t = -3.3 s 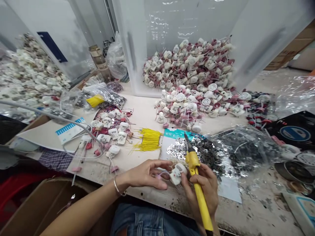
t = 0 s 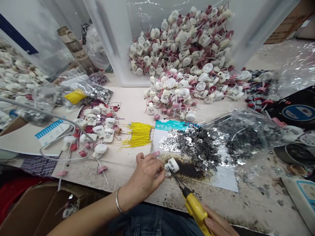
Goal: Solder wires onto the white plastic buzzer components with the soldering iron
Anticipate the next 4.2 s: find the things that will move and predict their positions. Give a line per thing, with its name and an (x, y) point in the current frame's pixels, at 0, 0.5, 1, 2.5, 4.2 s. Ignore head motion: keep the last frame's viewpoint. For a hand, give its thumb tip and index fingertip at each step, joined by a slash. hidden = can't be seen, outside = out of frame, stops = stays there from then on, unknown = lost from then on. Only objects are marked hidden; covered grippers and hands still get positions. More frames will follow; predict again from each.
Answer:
yellow soldering iron: hidden hidden (206, 194) (183, 172) (188, 195)
white buzzer with pink cap: (172, 167) (172, 167) (172, 167) (164, 172) (163, 176)
left hand: (162, 170)/(164, 173) (164, 169)/(164, 173) (166, 170)/(164, 167) (163, 160)/(163, 162) (159, 160)/(159, 164)

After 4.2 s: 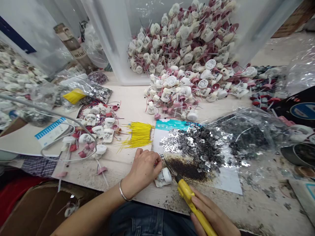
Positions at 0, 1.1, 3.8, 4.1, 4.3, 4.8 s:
yellow soldering iron: (190, 199) hidden hidden (207, 198) (196, 185) (188, 176)
white buzzer with pink cap: (164, 178) (163, 177) (165, 182) (165, 182) (166, 180) (171, 177)
left hand: (160, 162)/(159, 165) (159, 161)/(159, 165) (169, 160)/(167, 165) (166, 163)/(165, 164) (175, 174)/(175, 178) (150, 171)/(158, 168)

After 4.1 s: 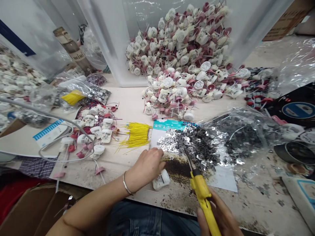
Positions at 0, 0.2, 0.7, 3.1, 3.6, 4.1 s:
yellow soldering iron: (202, 195) (192, 182) (184, 174) (189, 192) (176, 177) (179, 172)
white buzzer with pink cap: (161, 180) (163, 179) (167, 176) (163, 171) (160, 180) hidden
left hand: (163, 162)/(162, 163) (171, 172)/(171, 176) (147, 169)/(155, 166) (156, 177)/(160, 182) (160, 192)/(160, 170) unknown
right hand: (195, 205)/(196, 197) (186, 188)/(186, 194) (173, 174)/(176, 179) (188, 207)/(185, 205) (170, 181)/(172, 189) (171, 175)/(174, 181)

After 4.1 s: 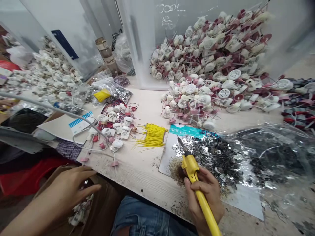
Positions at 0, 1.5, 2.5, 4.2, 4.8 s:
yellow soldering iron: (195, 180) (214, 187) (214, 196) hidden hidden
white buzzer with pink cap: hidden (187, 183) (186, 177) stops
right hand: (186, 181)/(190, 188) (194, 189)/(209, 199) (197, 195)/(206, 206) unknown

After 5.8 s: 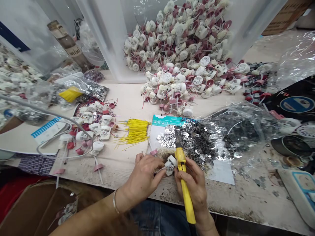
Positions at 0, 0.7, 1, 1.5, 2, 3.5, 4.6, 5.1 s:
yellow soldering iron: (183, 172) (184, 172) (184, 168) (186, 172) (188, 182) (176, 172) (194, 188) (190, 193)
white buzzer with pink cap: (170, 165) (168, 170) (166, 167) (165, 166) (166, 172) (162, 173) (162, 176) (163, 177)
left hand: (165, 171)/(166, 169) (160, 158)/(160, 162) (161, 150)/(161, 150) (161, 149)/(160, 150) (156, 160)/(156, 164) (159, 157)/(157, 162) (162, 156)/(162, 158) (167, 154)/(165, 158)
right hand: (179, 175)/(175, 173) (175, 172)/(178, 179) (175, 171)/(179, 175) (181, 175)/(183, 183) (191, 192)/(192, 179) (171, 175)/(172, 181) (197, 203)/(200, 189) (195, 206)/(191, 195)

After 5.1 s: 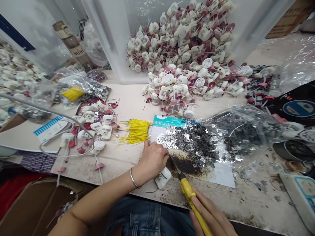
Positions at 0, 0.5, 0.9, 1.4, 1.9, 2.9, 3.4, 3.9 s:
yellow soldering iron: (190, 195) (198, 193) (188, 175) (192, 171) (184, 171) hidden hidden hidden
white buzzer with pink cap: (163, 178) (164, 178) (167, 176) (171, 172) (168, 166) (166, 170) stops
left hand: (168, 155)/(166, 159) (165, 156)/(165, 157) (177, 171)/(178, 172) (149, 176)/(156, 172) (163, 173)/(165, 174) (158, 175)/(162, 178) (157, 175)/(160, 182) (157, 175)/(160, 182)
right hand: (195, 208)/(191, 197) (194, 206)/(203, 198) (180, 178)/(183, 187) (178, 171)/(184, 178) (171, 172)/(178, 175) unknown

